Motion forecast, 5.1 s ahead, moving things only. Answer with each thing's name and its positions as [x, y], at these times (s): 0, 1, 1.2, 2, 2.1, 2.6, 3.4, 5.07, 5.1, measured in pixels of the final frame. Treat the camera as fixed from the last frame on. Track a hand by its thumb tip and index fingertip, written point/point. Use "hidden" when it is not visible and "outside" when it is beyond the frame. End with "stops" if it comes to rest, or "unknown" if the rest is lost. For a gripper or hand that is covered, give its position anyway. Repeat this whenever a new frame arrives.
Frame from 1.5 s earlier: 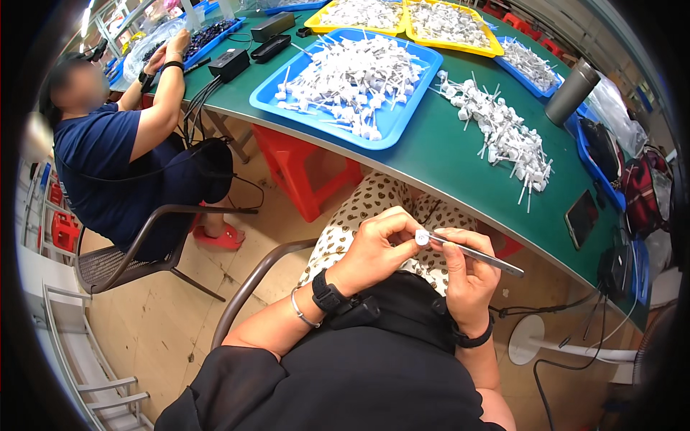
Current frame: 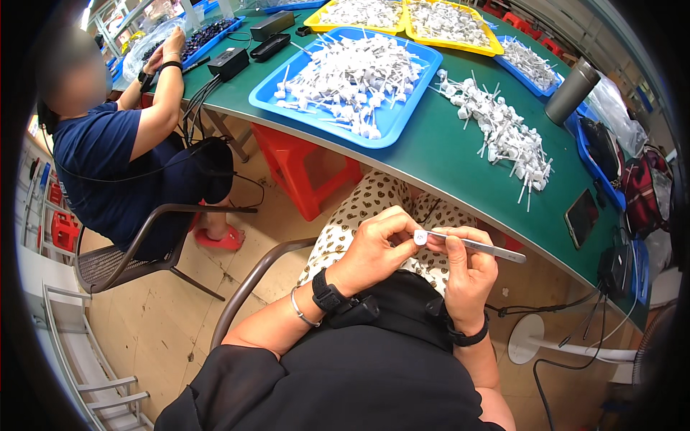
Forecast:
metal tweezers: [477, 246] [478, 243] [478, 244] [476, 246] [478, 245] [473, 251] [483, 260] [475, 254] [475, 254]

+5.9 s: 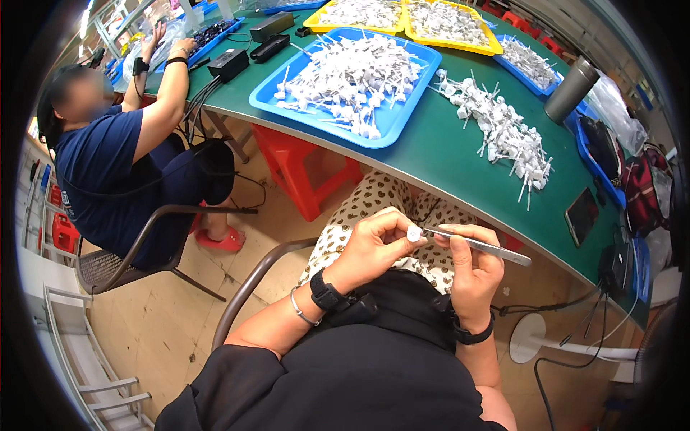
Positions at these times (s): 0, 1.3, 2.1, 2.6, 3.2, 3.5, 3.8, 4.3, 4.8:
metal tweezers: [477, 245] [465, 254] [464, 255] [470, 252] [489, 243] [485, 239] [486, 238] [492, 236] [530, 235]
white plastic part with stem: [414, 233] [416, 233] [416, 232] [414, 230] [412, 221] [408, 220] [403, 220] [397, 206] hidden
left hand: [418, 239]/[417, 239] [418, 236]/[417, 237] [419, 234]/[417, 236] [419, 236]/[417, 235] [420, 233]/[420, 214] [417, 232]/[420, 211] [411, 230]/[415, 212] [409, 217]/[409, 188] [382, 80]/[388, 51]
right hand: [451, 238]/[452, 228] [434, 239]/[438, 234] [433, 240]/[438, 234] [442, 240]/[446, 232] [465, 234]/[466, 224] [463, 232]/[462, 223] [464, 230]/[464, 222] [472, 228]/[470, 221] [517, 225]/[514, 216]

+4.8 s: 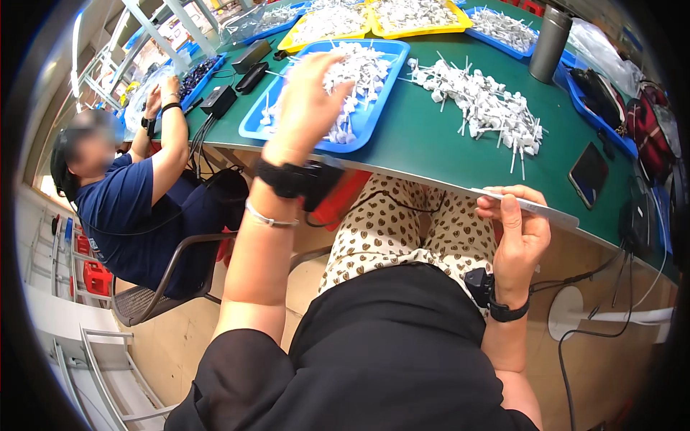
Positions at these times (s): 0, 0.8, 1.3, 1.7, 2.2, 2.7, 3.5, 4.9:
metal tweezers: [525, 206] [536, 205] [499, 215] [481, 228] [476, 229] stops
white plastic part with stem: hidden hidden [422, 201] [421, 217] [423, 221] stops
left hand: [349, 85]/[347, 57] [441, 91]/[437, 88] [425, 213]/[431, 208] [421, 228]/[427, 221] stops
right hand: [508, 197]/[504, 188] [520, 197]/[515, 188] [482, 211]/[477, 201] [452, 223]/[451, 213] [446, 221]/[444, 213] [446, 221]/[443, 214] [443, 221]/[441, 216] [439, 225]/[440, 219]

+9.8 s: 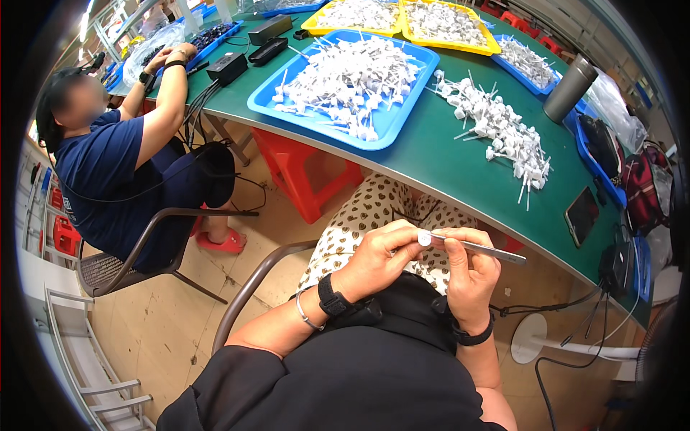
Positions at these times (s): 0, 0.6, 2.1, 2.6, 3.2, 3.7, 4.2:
metal tweezers: [479, 248] [476, 246] [514, 239] [528, 242] [530, 241] [517, 241] [490, 245]
white plastic part with stem: [424, 237] [427, 244] [387, 124] hidden hidden [493, 146] [493, 146]
white plastic part with stem: hidden hidden hidden hidden hidden [443, 219] [428, 231]
left hand: [422, 245]/[429, 237] [425, 248]/[431, 240] [384, 134]/[389, 127] [478, 148]/[483, 134] [492, 121]/[484, 109] [444, 230]/[452, 210] [429, 249]/[435, 226]
right hand: [448, 239]/[447, 233] [445, 240]/[446, 238] [498, 231]/[495, 220] [511, 232]/[512, 220] [517, 232]/[514, 221] [508, 234]/[501, 223] [469, 241]/[470, 228]

